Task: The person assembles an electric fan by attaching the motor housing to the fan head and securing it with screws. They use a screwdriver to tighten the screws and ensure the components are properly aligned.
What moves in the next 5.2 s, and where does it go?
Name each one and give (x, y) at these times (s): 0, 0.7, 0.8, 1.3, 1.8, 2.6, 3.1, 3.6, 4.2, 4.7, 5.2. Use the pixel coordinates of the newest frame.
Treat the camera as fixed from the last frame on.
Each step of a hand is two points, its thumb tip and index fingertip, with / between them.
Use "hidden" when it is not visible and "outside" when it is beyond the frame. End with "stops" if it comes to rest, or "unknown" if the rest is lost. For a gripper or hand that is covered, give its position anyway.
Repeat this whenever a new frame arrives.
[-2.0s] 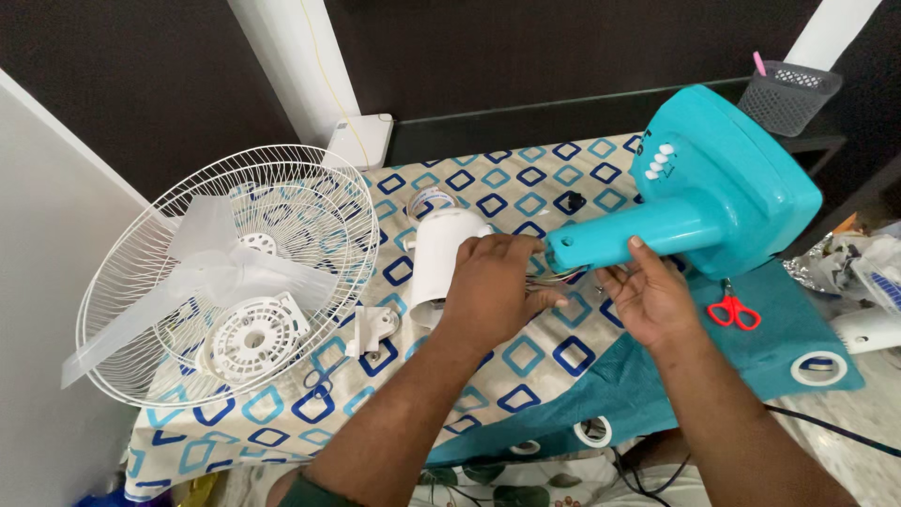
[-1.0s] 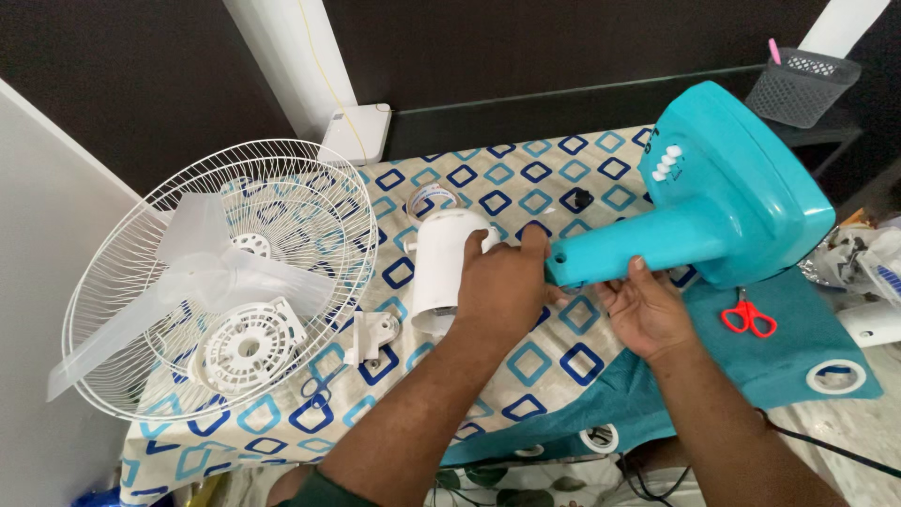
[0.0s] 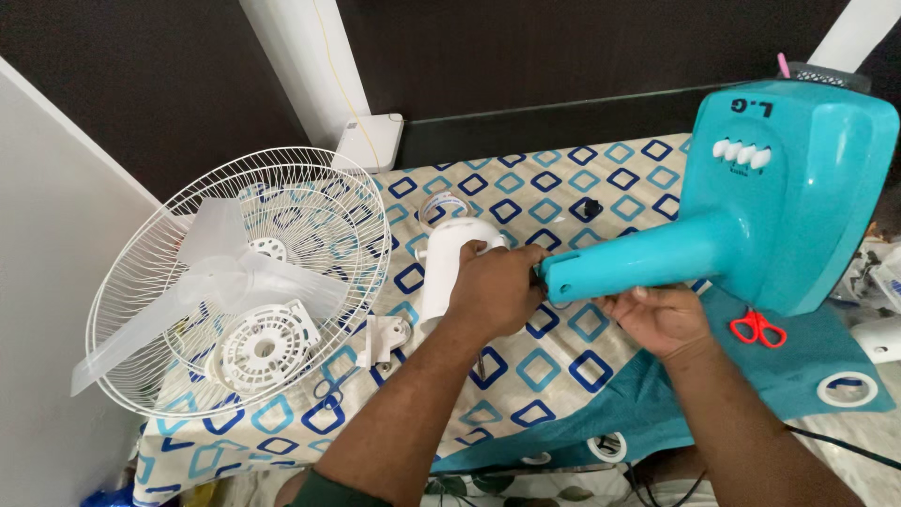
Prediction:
teal fan base with stand: (739, 225) (721, 210) (723, 211) (731, 220) (733, 247) (722, 233) stops
left hand: (541, 295)/(547, 269) (542, 292)/(546, 265) (543, 295)/(552, 261) (555, 308)/(545, 306) (543, 290)/(547, 269) (539, 296)/(537, 291) (533, 287)/(542, 271) (546, 288)/(545, 282) (544, 295)/(535, 230) (537, 289)/(527, 278) (518, 291)/(516, 286)
right hand: (635, 287)/(623, 263) (644, 230)/(618, 241) (646, 231)/(621, 240) (663, 240)/(630, 235) (661, 267)/(633, 247) (665, 266)/(631, 232) (668, 262)/(631, 230) (663, 258)/(628, 227) (649, 261)/(622, 243) stops

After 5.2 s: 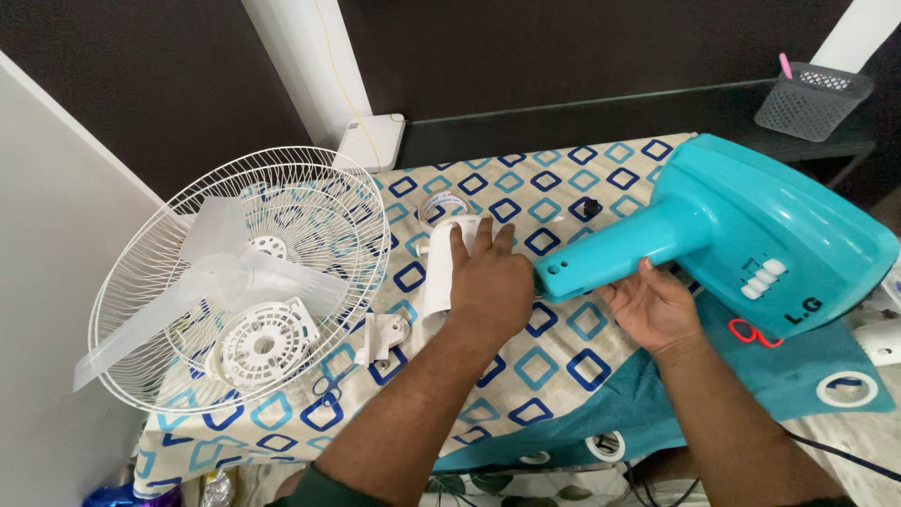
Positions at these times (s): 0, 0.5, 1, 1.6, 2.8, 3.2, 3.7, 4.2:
white motor housing: (448, 265) (448, 265) (474, 272) (463, 286) (463, 286) (463, 286) (465, 263) (461, 261)
white plastic neck bracket: (383, 335) (383, 335) (383, 335) (383, 335) (497, 396) (591, 340) (578, 332) (579, 310)
left hand: (516, 288)/(515, 284) (518, 277)/(515, 262) (502, 282)/(499, 252) (430, 394)/(422, 374) (472, 446)/(469, 439) (523, 379)/(505, 339) (514, 315)/(507, 273) (502, 316)/(495, 275)
right hand: (644, 257)/(621, 240) (634, 261)/(618, 246) (642, 250)/(608, 244) (589, 312)/(590, 316) (547, 398)/(540, 347) (590, 340)/(601, 315) (578, 349)/(581, 313) (584, 322)/(583, 306)

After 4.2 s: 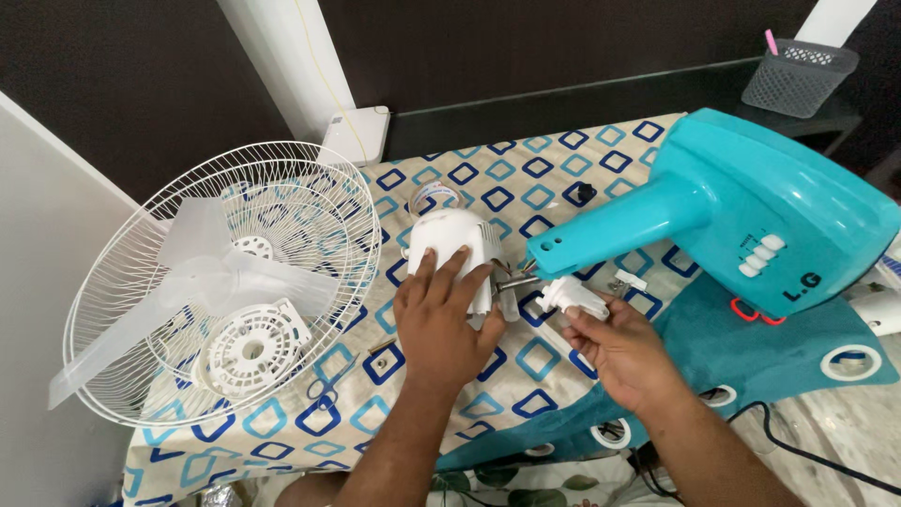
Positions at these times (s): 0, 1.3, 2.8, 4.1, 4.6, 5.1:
white plastic neck bracket: (572, 299) (568, 286) (519, 267) (519, 287) (522, 271) (522, 285)
left hand: (496, 308)/(486, 266) (483, 311)/(474, 266) (492, 312)/(482, 265) (490, 321)/(476, 252) (484, 313)/(479, 246) (520, 327)/(508, 255)
right hand: (577, 310)/(575, 294) (564, 284)/(563, 277) (526, 238)/(535, 256) (528, 302)/(532, 264) (528, 281)/(533, 248) (529, 301)/(533, 263)

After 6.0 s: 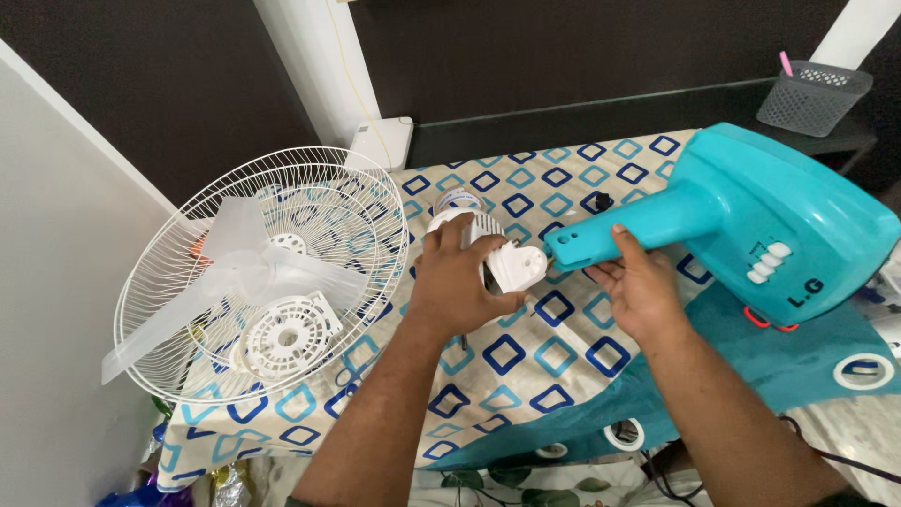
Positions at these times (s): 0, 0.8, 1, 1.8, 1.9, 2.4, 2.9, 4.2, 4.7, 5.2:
teal fan base with stand: (731, 221) (733, 216) (733, 215) (731, 214) (732, 214) (743, 216) (740, 217) (750, 242) (745, 243) (737, 250)
white plastic neck bracket: (517, 266) (534, 275) (540, 278) (546, 275) (548, 275) (551, 266) (553, 270) (546, 276) (535, 277) (533, 279)
left hand: (518, 305)/(502, 243) (531, 309)/(545, 252) (528, 316)/(552, 261) (538, 318)/(555, 267) (539, 316)/(554, 262) (538, 304)/(540, 245) (542, 309)/(540, 246) (543, 307)/(546, 221) (515, 312)/(511, 231) (515, 304)/(520, 242)
right hand: (618, 229)/(614, 229) (619, 216)/(613, 215) (619, 213)/(612, 215) (618, 211)/(611, 211) (620, 211)/(614, 213) (626, 223)/(618, 222) (624, 233)/(614, 231) (611, 257)/(616, 250) (609, 261)/(612, 254) (607, 266)/(617, 257)

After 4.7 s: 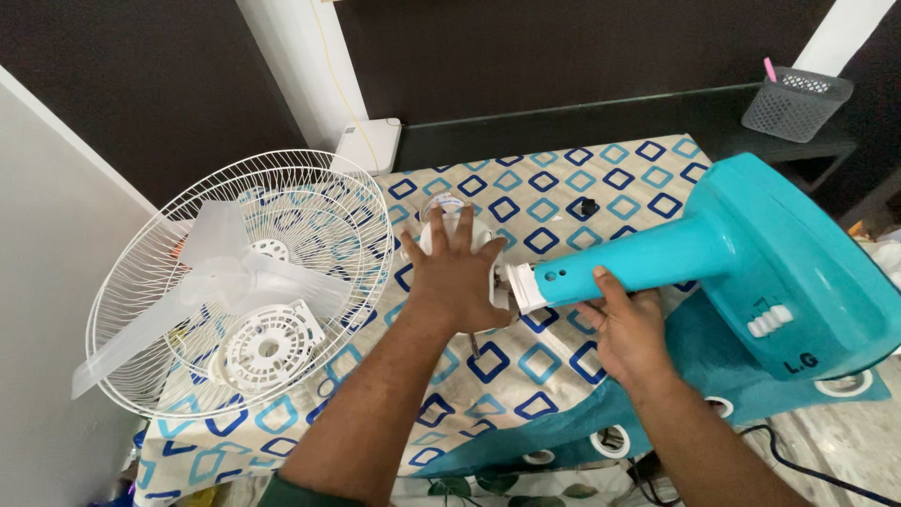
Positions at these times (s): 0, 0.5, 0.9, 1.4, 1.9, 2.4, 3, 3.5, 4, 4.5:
teal fan base with stand: (739, 258) (732, 265) (733, 260) (731, 256) (730, 259) (736, 262) (735, 264) (742, 259) (728, 253) (705, 259)
left hand: (505, 326)/(501, 241) (505, 317)/(510, 253) (514, 334)/(507, 257) (525, 330)/(510, 268) (534, 321)/(509, 260) (483, 256)/(467, 227) (555, 310)/(558, 298) (538, 300)/(547, 293) (532, 298)/(549, 294) (529, 298)/(545, 290)
right hand: (601, 272)/(604, 263) (598, 277)/(609, 267) (601, 275)/(605, 263) (599, 277)/(604, 264) (598, 269)/(598, 264) (601, 272)/(594, 267) (608, 275)/(593, 269) (609, 276)/(601, 271) (610, 279)/(600, 270) (618, 292)/(611, 273)

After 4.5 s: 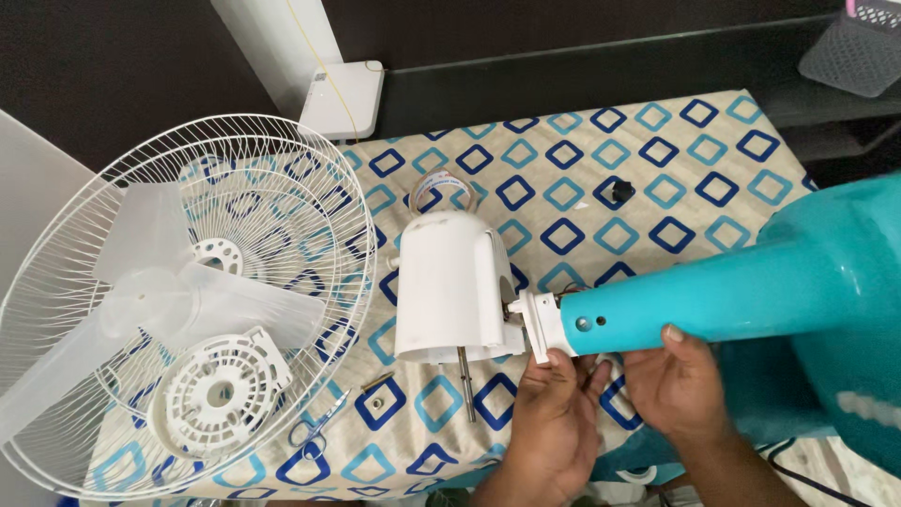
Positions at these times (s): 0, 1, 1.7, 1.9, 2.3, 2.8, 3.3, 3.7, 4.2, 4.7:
teal fan base with stand: (795, 296) (798, 298) (809, 300) (808, 287) (811, 292) (821, 283) (836, 287) (815, 280) (806, 279) (806, 267)
white motor housing: (452, 289) (452, 288) (451, 292) (453, 292) (448, 291) (453, 308) (446, 286) (439, 284) stops
white plastic neck bracket: (542, 323) (539, 321) (541, 318) (542, 319) (537, 317) (544, 310) (563, 337) (557, 333) stops
left hand: (555, 343)/(576, 328) (549, 342)/(569, 315) (528, 334)/(578, 324) (529, 336)/(580, 327) (527, 333)/(574, 338) (598, 428)/(573, 378) (557, 387)/(532, 313) (554, 379)/(530, 317) (551, 375)/(526, 313) (546, 376)/(522, 316)
right hand: (668, 328)/(658, 300) (657, 333)/(650, 311) (649, 321)/(637, 303) (649, 318)/(642, 299) (641, 320)/(642, 302) (660, 305)/(626, 298) (628, 389)/(657, 347) (628, 334)/(594, 279) (628, 326)/(595, 278) (631, 344)/(581, 282)

